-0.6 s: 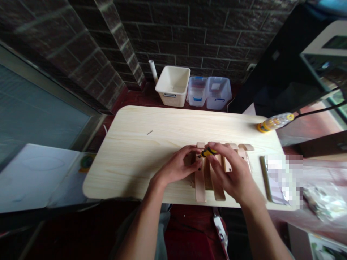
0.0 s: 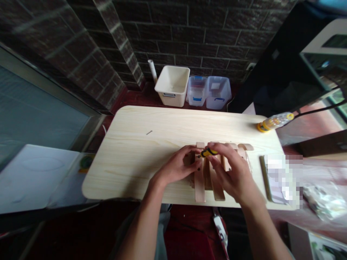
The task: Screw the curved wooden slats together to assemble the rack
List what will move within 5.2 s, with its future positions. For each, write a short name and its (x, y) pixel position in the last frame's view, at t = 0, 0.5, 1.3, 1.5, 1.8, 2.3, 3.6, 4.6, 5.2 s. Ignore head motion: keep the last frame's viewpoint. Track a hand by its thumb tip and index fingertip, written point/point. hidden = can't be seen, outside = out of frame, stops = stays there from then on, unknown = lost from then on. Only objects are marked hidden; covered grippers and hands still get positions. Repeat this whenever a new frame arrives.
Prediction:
right hand: (212, 159)/(207, 148) (213, 160)/(207, 145) (212, 160)/(208, 145) (213, 160)/(211, 145) (212, 161)/(210, 147) (216, 161)/(214, 148) (215, 162)/(215, 153) stops

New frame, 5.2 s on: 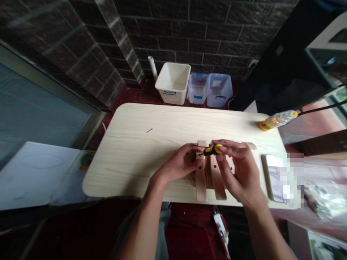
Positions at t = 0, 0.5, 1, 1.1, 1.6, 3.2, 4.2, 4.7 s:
yellow and black screwdriver: (212, 150) (212, 150) (212, 150) (212, 150) (213, 150) (206, 156) (207, 153) (205, 152)
right hand: (219, 160)/(219, 152) (219, 160)/(219, 153) (218, 160)/(219, 152) (218, 161)/(219, 152) (218, 160)/(219, 152) (210, 162)/(199, 148) (206, 156)/(208, 147) (206, 154)/(207, 147)

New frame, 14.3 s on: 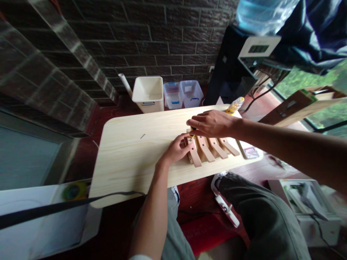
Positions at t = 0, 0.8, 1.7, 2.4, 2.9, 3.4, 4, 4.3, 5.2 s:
left hand: (193, 145)/(192, 136) (193, 145)/(191, 137) (193, 145)/(192, 138) (193, 145)/(192, 137) (193, 144)/(192, 136) (193, 145)/(192, 137) (193, 145)/(192, 136) (191, 142)/(191, 136) (186, 130)/(185, 128)
right hand: (189, 133)/(192, 127) (186, 134)/(192, 128) (187, 132)/(192, 127) (189, 133)/(193, 126) (195, 133)/(193, 128) (194, 133)/(194, 128) (197, 132)/(194, 129) (197, 131)/(194, 128) (195, 129)/(196, 125)

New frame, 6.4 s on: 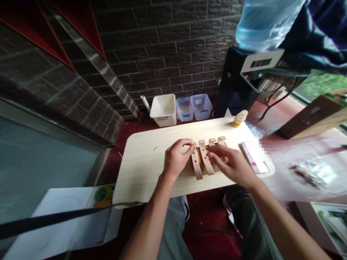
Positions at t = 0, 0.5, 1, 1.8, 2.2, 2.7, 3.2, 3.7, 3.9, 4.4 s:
yellow and black screwdriver: (193, 145) (194, 145) (198, 148) (197, 144) (199, 144) stops
left hand: (195, 146)/(193, 144) (197, 145)/(195, 143) (197, 143)/(193, 143) (196, 152)/(191, 143) (194, 159)/(190, 153) (195, 159)/(190, 152) (197, 156)/(190, 151) (198, 157)/(194, 151) stops
right hand: (208, 155)/(204, 153) (233, 137)/(230, 136) (223, 143)/(220, 140) (202, 144)/(195, 143) (202, 145)/(195, 142) (203, 145)/(195, 144) (205, 146)/(197, 145) stops

